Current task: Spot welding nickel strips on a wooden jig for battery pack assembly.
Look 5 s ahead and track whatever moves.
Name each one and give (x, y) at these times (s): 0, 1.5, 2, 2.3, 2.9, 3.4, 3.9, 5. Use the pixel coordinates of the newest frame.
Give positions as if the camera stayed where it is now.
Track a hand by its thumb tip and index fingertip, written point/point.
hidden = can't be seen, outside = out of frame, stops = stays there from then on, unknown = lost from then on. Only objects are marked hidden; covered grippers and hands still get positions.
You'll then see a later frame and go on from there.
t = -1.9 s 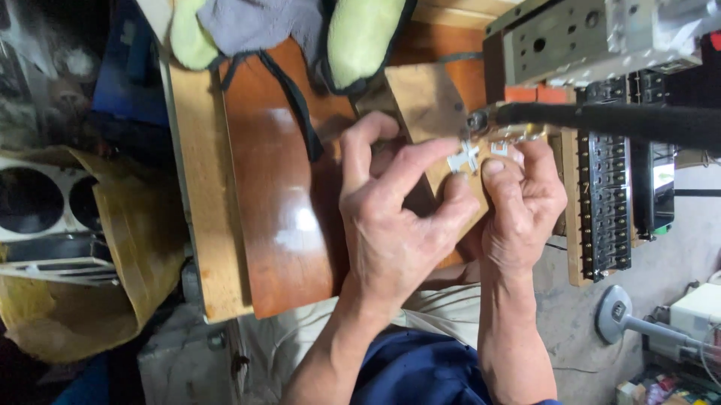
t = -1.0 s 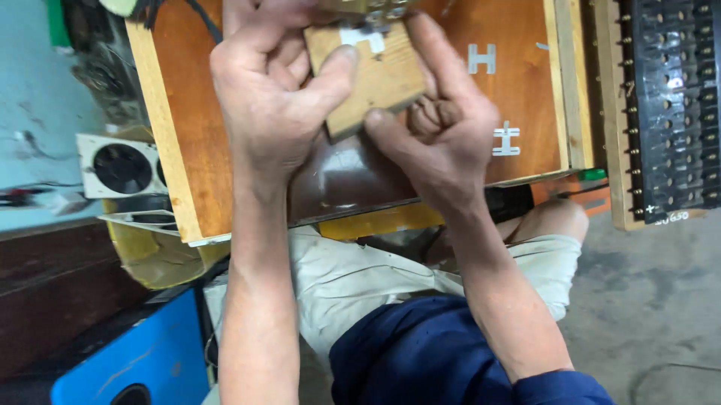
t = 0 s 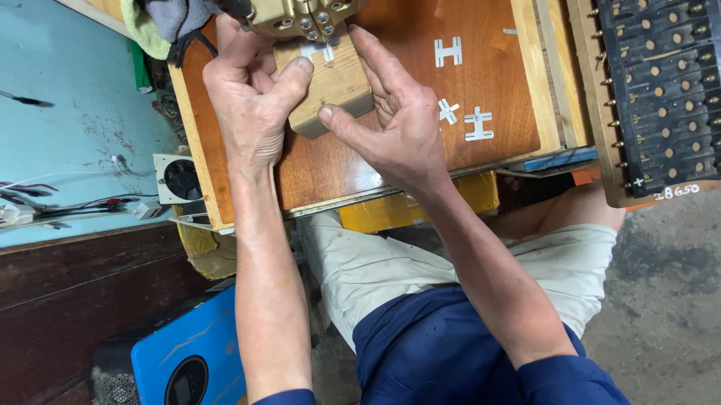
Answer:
wooden jig block: (321, 70) (317, 63) (317, 65) (319, 64) (321, 63) (314, 89) (315, 95) (322, 91)
H-shaped nickel strip: (318, 49) (316, 43) (315, 44) (317, 43) (322, 45) (326, 112) (284, 123) (374, 209)
left hand: (308, 60)/(297, 30) (298, 57)/(291, 33) (301, 52)/(294, 35) (300, 54)/(294, 37) (302, 54)/(280, 49) (308, 127)/(299, 101) (270, 131)/(256, 120) (349, 206)/(339, 196)
right hand: (323, 113)/(356, 28) (318, 108)/(354, 22) (320, 107)/(353, 20) (318, 108)/(353, 22) (319, 107)/(356, 23) (323, 145)/(346, 53) (326, 148)/(352, 42) (367, 193)/(366, 177)

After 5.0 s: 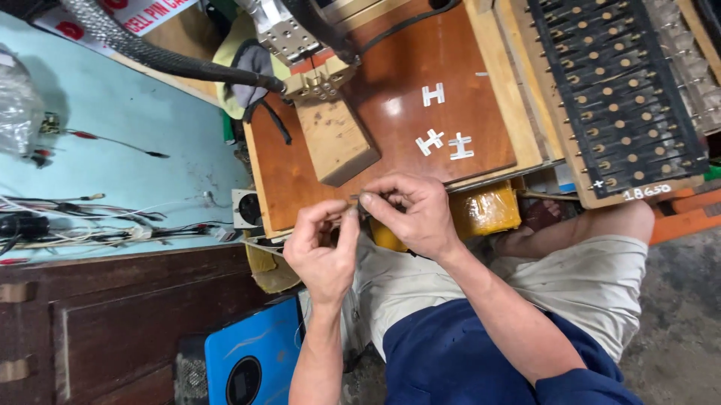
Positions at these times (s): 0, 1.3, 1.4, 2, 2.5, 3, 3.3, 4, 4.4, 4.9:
H-shaped nickel strip: (356, 202) (418, 153) stops
H-shaped nickel strip: (433, 94) (433, 94) (433, 94) (433, 94) (433, 94) (450, 87) (461, 83) (486, 73) (490, 64) (328, 130)
left hand: (351, 208)/(342, 200) (408, 175)/(410, 163) (409, 175)/(411, 167) (401, 202)/(403, 198) (416, 157)/(424, 144) (433, 91)/(440, 103) (439, 89)/(455, 70) (475, 69)/(482, 48) (477, 68)/(492, 73) (318, 125)/(329, 113)
right hand: (365, 199)/(364, 188) (438, 98)/(443, 77) (441, 94)/(445, 88) (455, 84)/(448, 84) (454, 78)/(419, 75) (474, 64)/(491, 49) (493, 67)/(499, 58) (521, 43)/(514, 43) (534, 58)/(516, 42) (398, 108)/(384, 92)

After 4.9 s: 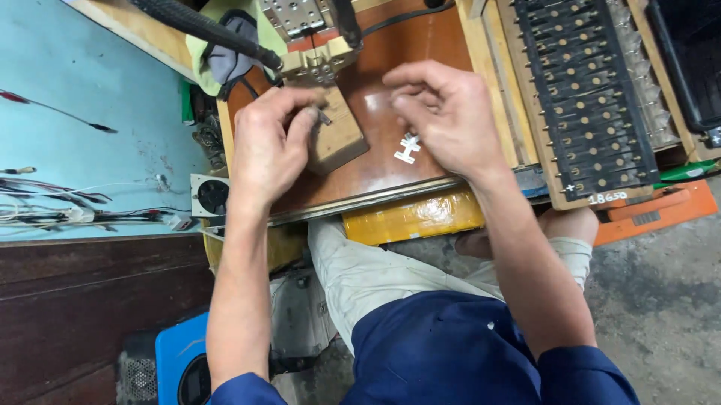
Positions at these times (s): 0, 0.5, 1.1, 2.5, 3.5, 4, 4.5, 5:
H-shaped nickel strip: (322, 116) (318, 119) (334, 151) (334, 151) (343, 153) (338, 151) (332, 147) (332, 148)
left hand: (314, 109)/(325, 98) (309, 129)/(306, 110) (320, 153)/(323, 145) (316, 159)/(314, 149) (331, 144)/(329, 143) (320, 134)/(320, 141) (325, 170)/(319, 151) (324, 170)/(320, 155)
right hand: (400, 100)/(387, 82) (331, 109)/(329, 97) (338, 143)/(328, 139) (338, 146)/(340, 128) (344, 146)/(346, 136) (340, 142)/(344, 140) (347, 141)/(346, 137) (339, 147)/(345, 138)

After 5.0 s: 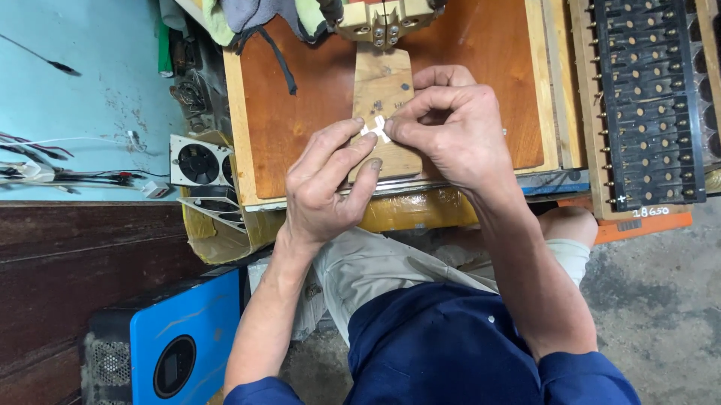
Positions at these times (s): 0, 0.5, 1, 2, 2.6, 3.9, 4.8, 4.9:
wooden jig block: (385, 113) (385, 113) (385, 113) (385, 113) (380, 120) (388, 120) (361, 128) (361, 127)
H-shaped nickel strip: (375, 129) (380, 127) (379, 129) (382, 129) (393, 138) (392, 141) (361, 150) (361, 150)
small narrow nickel tab: hidden hidden (391, 122) (394, 121) hidden hidden (422, 130) hidden
left hand: (373, 156)/(373, 139) (381, 165)/(376, 131) (383, 170)/(379, 130) (386, 168)/(380, 132) (421, 173)/(391, 141) (413, 187)/(385, 160) (349, 169)/(321, 145) (340, 170)/(311, 148)
right hand: (386, 130)/(395, 120) (386, 130)/(395, 121) (396, 119)/(398, 109) (405, 113)/(412, 93) (391, 117)/(415, 96) (430, 114)/(427, 116) (428, 123)/(417, 116) (435, 128)/(415, 122)

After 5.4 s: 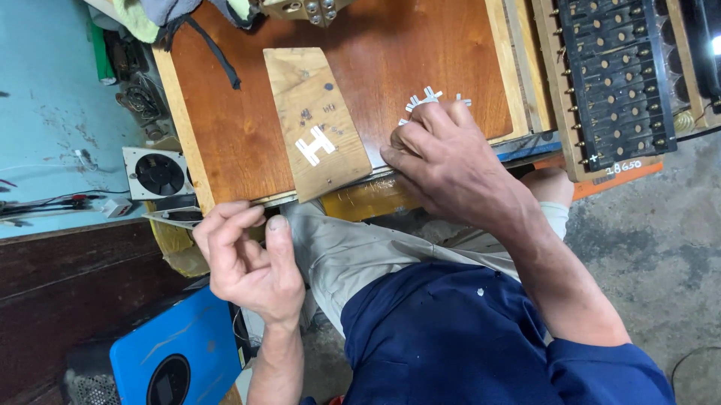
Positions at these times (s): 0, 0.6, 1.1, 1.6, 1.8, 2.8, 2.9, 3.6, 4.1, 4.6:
H-shaped nickel strip: (314, 145) (314, 145) (317, 146) (315, 140) (325, 146) (337, 150) stops
left hand: (277, 218)/(259, 211) (296, 164)/(271, 142) (306, 150)/(288, 130) (316, 151)/(285, 110) (335, 178)/(307, 138) (344, 168)/(331, 149) (345, 174)/(332, 151) (346, 179)/(340, 151) (344, 180)/(342, 151) (347, 184)/(324, 152)
right hand: (390, 169)/(387, 148) (392, 149)/(395, 149) (348, 121)/(348, 120) (356, 115)/(357, 111) (356, 139)/(355, 133) (355, 138)/(353, 136) (354, 140)/(353, 136) (361, 139)/(364, 122) (345, 143)/(352, 121) (352, 146)/(359, 126)

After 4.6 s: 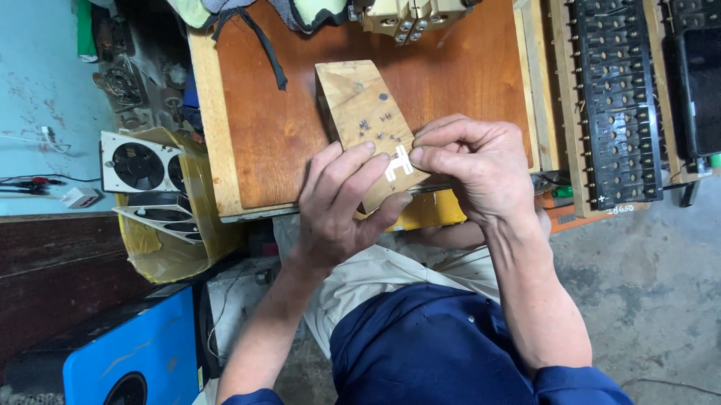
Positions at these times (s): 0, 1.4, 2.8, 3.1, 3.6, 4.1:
wooden jig block: (370, 132) (358, 128) (351, 137) (350, 136) (348, 134) (350, 126)
H-shaped nickel strip: (397, 163) (387, 161) (387, 162) (386, 162) (385, 161) (386, 153)
left hand: (406, 195)/(389, 161) (404, 185)/(383, 179) (406, 191)/(372, 168) (402, 191)/(372, 167) (401, 188)/(369, 165) (409, 181)/(358, 157)
right hand: (406, 159)/(415, 141) (415, 160)/(423, 145) (408, 157)/(402, 147) (411, 160)/(406, 148) (425, 163)/(416, 120) (424, 182)/(422, 109)

